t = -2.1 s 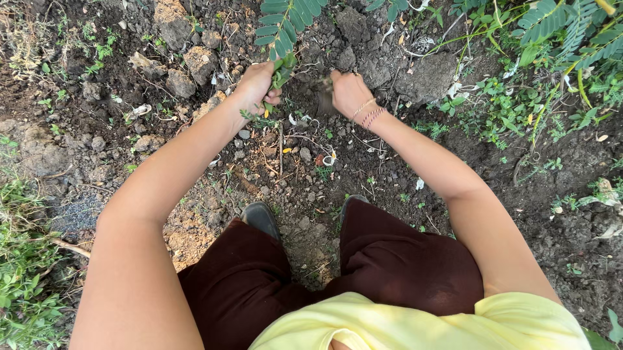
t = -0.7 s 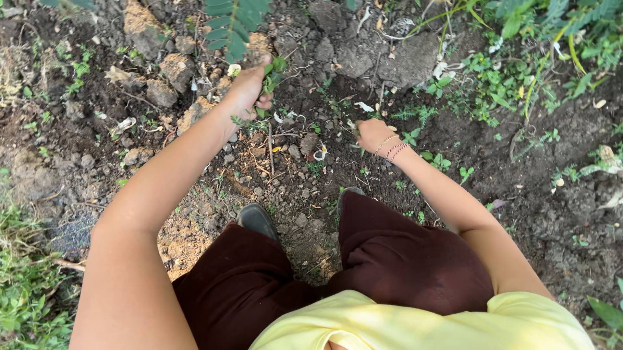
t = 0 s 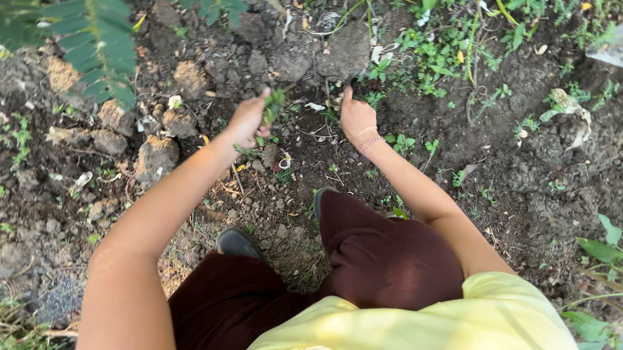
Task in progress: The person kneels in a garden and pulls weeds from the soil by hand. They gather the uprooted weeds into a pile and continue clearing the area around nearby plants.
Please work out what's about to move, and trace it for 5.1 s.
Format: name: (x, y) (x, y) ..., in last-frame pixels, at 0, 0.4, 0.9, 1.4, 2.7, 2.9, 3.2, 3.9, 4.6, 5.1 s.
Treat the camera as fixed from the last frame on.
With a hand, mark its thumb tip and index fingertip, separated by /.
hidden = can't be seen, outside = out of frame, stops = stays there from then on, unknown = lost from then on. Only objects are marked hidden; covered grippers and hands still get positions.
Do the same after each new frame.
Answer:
bunch of green weeds: (272, 107) (316, 103) (328, 96) (328, 86) (331, 110) (334, 114) (329, 115) (332, 114) (346, 111) (358, 109)
left hand: (267, 89)/(276, 107) (307, 88)/(316, 104) (313, 86)/(327, 83) (320, 89)/(337, 83) (323, 96)/(331, 95) (324, 96)/(336, 96) (318, 101)/(329, 101) (321, 98)/(333, 99) (336, 94)/(348, 96) (349, 89)/(361, 91)
right hand: (351, 108)/(353, 91) (365, 105)/(367, 105) (347, 91)/(347, 105) (305, 123)/(339, 75) (403, 82)/(412, 78) (398, 69)/(423, 50) (410, 72)/(414, 68) (437, 69)/(446, 74) (409, 62)/(421, 59) (433, 64)/(435, 62)

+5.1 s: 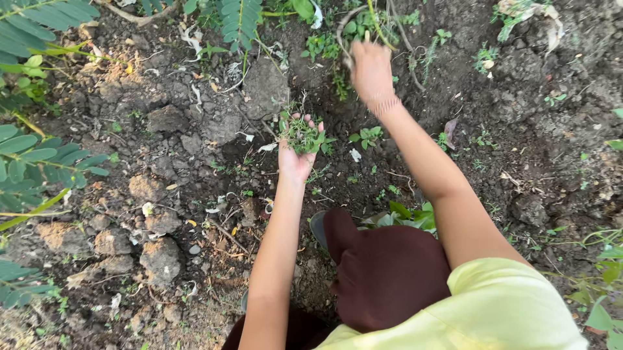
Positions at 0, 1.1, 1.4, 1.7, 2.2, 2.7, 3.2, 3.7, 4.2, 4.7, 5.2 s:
bunch of green weeds: (303, 135) (294, 141) (277, 143) (261, 146) (286, 145) (256, 143) (279, 140) (274, 150) (270, 158) stops
long dry curved stem: (407, 53) (380, 43) (340, 83) (385, 42) (354, 47) (313, 174) (298, 193) (277, 208) (296, 231) (297, 237) (289, 231)
left hand: (285, 122)/(296, 119) (278, 131)/(288, 126) (265, 131)/(272, 129) (249, 137)/(253, 132) (269, 134)/(276, 129) (239, 133)/(249, 130) (262, 132)/(269, 121) (263, 137)/(279, 123) (264, 144)/(269, 131) stops
right hand: (351, 57)/(353, 54) (352, 83)/(365, 91) (302, 174)/(311, 169) (325, 96)/(336, 92) (356, 54)/(383, 44) (327, 162)/(336, 152) (297, 148)/(299, 126) (270, 164)/(276, 115) (292, 93)/(299, 89) (339, 49)/(337, 44) (316, 93)/(307, 70)

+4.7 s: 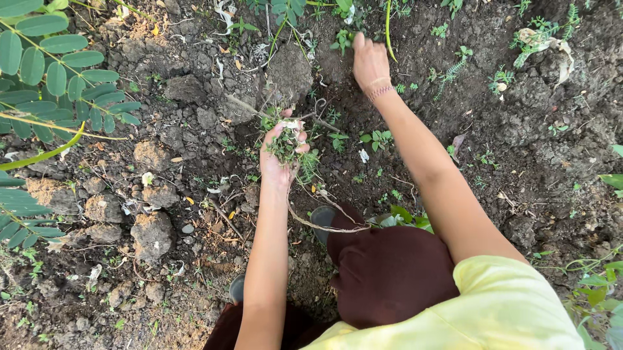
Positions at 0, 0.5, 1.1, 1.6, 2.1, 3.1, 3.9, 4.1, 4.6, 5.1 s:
long dry curved stem: (307, 223) (298, 217) (299, 217) (298, 217) (294, 206) (302, 218) (303, 216) (305, 213) (305, 216) (305, 219)
right hand: (363, 50)/(362, 45) (337, 87)/(333, 63) (369, 53)/(376, 46) (365, 55)/(367, 55) (352, 85)/(349, 83) (329, 56)/(325, 42) (336, 47)/(339, 46) (324, 80)/(336, 81) (331, 18)/(341, 15) (309, 36)/(322, 22)

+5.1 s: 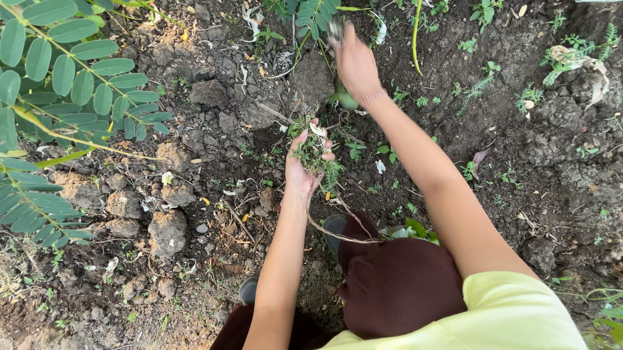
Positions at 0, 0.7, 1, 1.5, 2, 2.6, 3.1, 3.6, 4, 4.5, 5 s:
bunch of green weeds: (313, 153) (303, 155) (300, 153) (298, 152) (300, 155) (304, 152) (299, 124) (279, 156) (290, 161) (292, 167) (283, 168)
long dry curved stem: (320, 228) (313, 229) (310, 225) (308, 225) (310, 229) (315, 220) (322, 221) (296, 224) (302, 225) (303, 227) (298, 235)
left hand: (304, 133)/(316, 121) (292, 137)/(303, 124) (288, 132)/(299, 122) (287, 134)/(298, 123) (290, 138)/(300, 126) (292, 133)/(301, 128) (292, 123)/(308, 110) (276, 141)/(282, 128) (286, 147)/(292, 135) (289, 150)/(293, 137) (277, 148)/(285, 139)
right hand: (333, 44)/(347, 30) (327, 37)/(329, 24) (317, 81)/(333, 75) (372, 70)/(377, 79) (373, 20)/(375, 12) (356, 97)/(350, 93) (290, 159)/(310, 104) (346, 111)/(364, 108) (351, 140)/(353, 139) (350, 151)/(357, 150) (325, 171)/(340, 166)

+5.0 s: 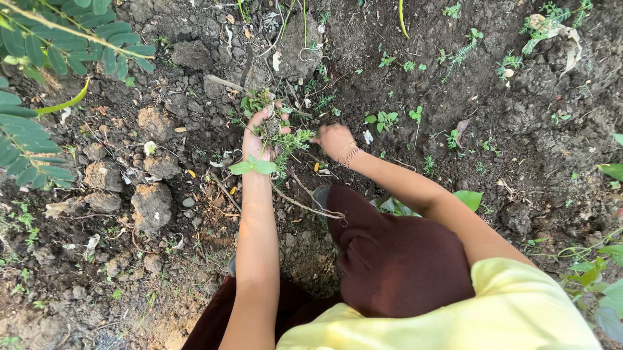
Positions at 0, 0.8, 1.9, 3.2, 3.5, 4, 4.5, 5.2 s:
bunch of green weeds: (273, 131) (249, 136) (339, 129) (326, 128) (324, 128) (339, 113) (399, 77) (508, 44)
long dry curved stem: (289, 199) (276, 206) (326, 207) (316, 203) (314, 203) (322, 195) (353, 175) (448, 119)
small handful of weeds with a twig: hidden (311, 96) (379, 104) (408, 66) (419, 61) (433, 14) (457, 55) (479, 59)
left hand: (266, 110)/(274, 102) (238, 120)/(240, 105) (343, 108)/(352, 107) (327, 107)/(332, 97) (326, 106)/(331, 98) (339, 92)/(345, 81) (406, 56)/(413, 48) (535, 19)/(528, 24)
right hand: (314, 141)/(329, 137) (323, 109)/(327, 108) (369, 126)/(385, 122) (412, 74)/(421, 72) (418, 72)/(427, 75) (443, 22)/(448, 13) (458, 69)/(467, 55) (485, 74)/(487, 69)

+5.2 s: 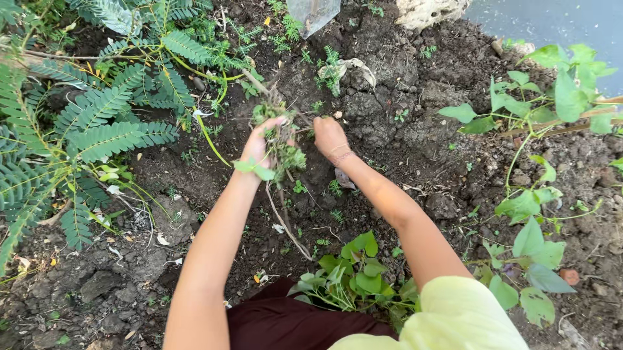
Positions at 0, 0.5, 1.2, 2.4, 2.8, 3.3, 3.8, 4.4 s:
bunch of green weeds: (280, 142) (285, 124) (289, 132) (261, 128) (221, 143) (118, 268) outside outside
long dry curved stem: (280, 219) (298, 188) (296, 193) (275, 202) (242, 224) (186, 320) outside outside
small handful of weeds with a twig: (308, 124) (308, 81) (306, 137) (292, 56) (256, 115) (154, 198) outside outside
pale dried husk strip: (354, 66) (354, 66) (341, 74) (313, 80) (313, 80) hidden hidden hidden
left hand: (280, 121)/(285, 119) (278, 101)/(284, 105) (283, 107)/(286, 108) (251, 109)/(255, 98) (213, 119)/(224, 119) (104, 254)/(120, 248) outside outside
right hand: (321, 130)/(320, 126) (323, 85)/(318, 76) (309, 134)/(306, 129) (291, 71)/(293, 71) (264, 126)/(254, 107) (148, 209)/(152, 209) outside outside

